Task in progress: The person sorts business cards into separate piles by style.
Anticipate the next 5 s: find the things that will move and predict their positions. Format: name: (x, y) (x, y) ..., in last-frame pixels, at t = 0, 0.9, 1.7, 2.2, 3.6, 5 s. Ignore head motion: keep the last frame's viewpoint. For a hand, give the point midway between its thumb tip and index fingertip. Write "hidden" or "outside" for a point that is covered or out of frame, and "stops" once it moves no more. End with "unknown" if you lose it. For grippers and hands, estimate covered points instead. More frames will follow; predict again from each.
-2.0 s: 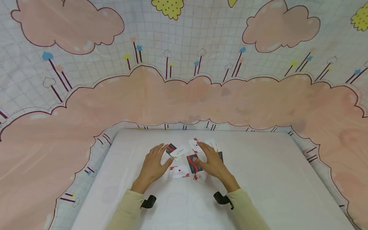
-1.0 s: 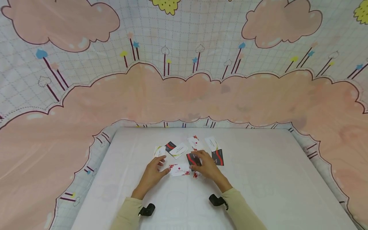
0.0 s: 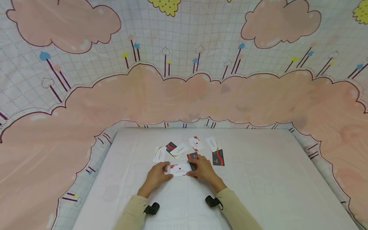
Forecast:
white business card with red floral corners: (180, 169) (180, 169) (179, 169) (175, 175) (171, 180) (170, 180)
left hand: (167, 170) (168, 171) (166, 170) (162, 175) (159, 179) (179, 168)
right hand: (184, 167) (184, 168) (183, 168) (180, 176) (176, 180) (198, 166)

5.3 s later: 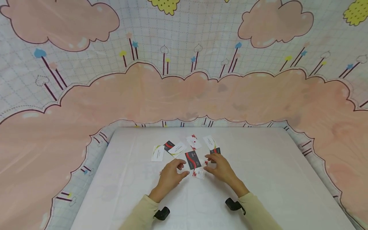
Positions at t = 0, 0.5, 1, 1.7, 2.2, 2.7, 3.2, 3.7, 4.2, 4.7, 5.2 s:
left hand: (183, 168) (188, 173) (190, 175) (191, 175) (192, 175) (197, 176) (198, 173) (195, 171) (191, 171) (187, 171) (184, 171)
right hand: (201, 162) (203, 164) (202, 165) (203, 167) (206, 170) (210, 172) (210, 169) (207, 166) (204, 166) (201, 168) (200, 169)

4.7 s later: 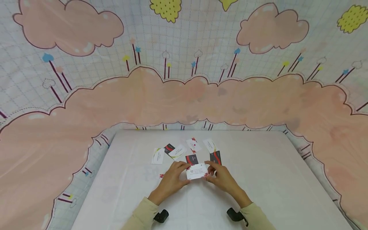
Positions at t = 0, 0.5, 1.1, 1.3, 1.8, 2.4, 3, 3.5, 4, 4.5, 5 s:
white business card with red floral corners and text: (197, 171) (195, 171) (189, 173) (187, 174) (180, 173) (172, 176) (170, 178) (169, 179) (169, 179) (170, 179) (173, 181)
left hand: (187, 173) (184, 173) (178, 174) (176, 175) (169, 175) (161, 178) (159, 179) (158, 180) (158, 180) (158, 179) (161, 172)
right hand: (201, 170) (200, 171) (195, 173) (192, 174) (185, 175) (177, 177) (174, 179) (173, 180) (173, 180) (174, 180) (180, 173)

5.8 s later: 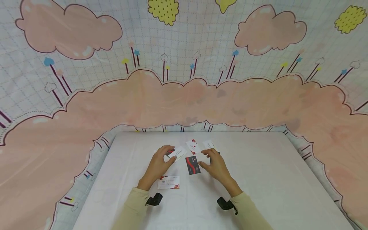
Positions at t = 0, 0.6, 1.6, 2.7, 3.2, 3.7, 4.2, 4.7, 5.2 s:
left hand: (171, 152) (175, 142) (182, 142) (184, 145) (185, 145) (185, 146) (186, 144) (186, 143) (184, 146)
right hand: (196, 158) (198, 152) (195, 150) (194, 152) (194, 151) (194, 152) (196, 150) (195, 150) (194, 152)

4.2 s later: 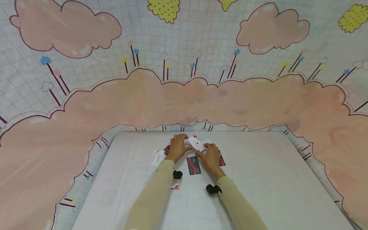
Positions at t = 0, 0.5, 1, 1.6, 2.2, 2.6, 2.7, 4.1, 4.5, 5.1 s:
white business card with red floral corners: (196, 143) (194, 144) (192, 148) (189, 152) (185, 157) (180, 162) (179, 164) (170, 180) stops
left hand: (187, 143) (186, 143) (185, 146) (181, 150) (175, 156) (169, 163) (168, 164) (158, 180) stops
right hand: (196, 149) (195, 149) (195, 151) (193, 155) (189, 159) (185, 165) (184, 165) (175, 179) (174, 181) (174, 182)

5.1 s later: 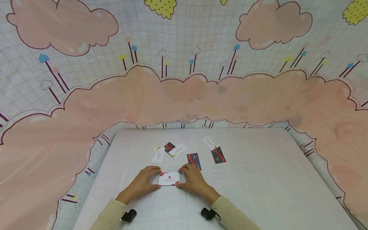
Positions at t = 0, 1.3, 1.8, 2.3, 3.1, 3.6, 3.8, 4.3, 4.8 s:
left hand: (157, 179) (156, 174) (155, 168) (163, 163) (178, 154) (171, 152) (170, 153) (168, 155) (169, 156)
right hand: (174, 179) (175, 176) (180, 169) (191, 163) (198, 162) (194, 153) (192, 150) (186, 147) (183, 148)

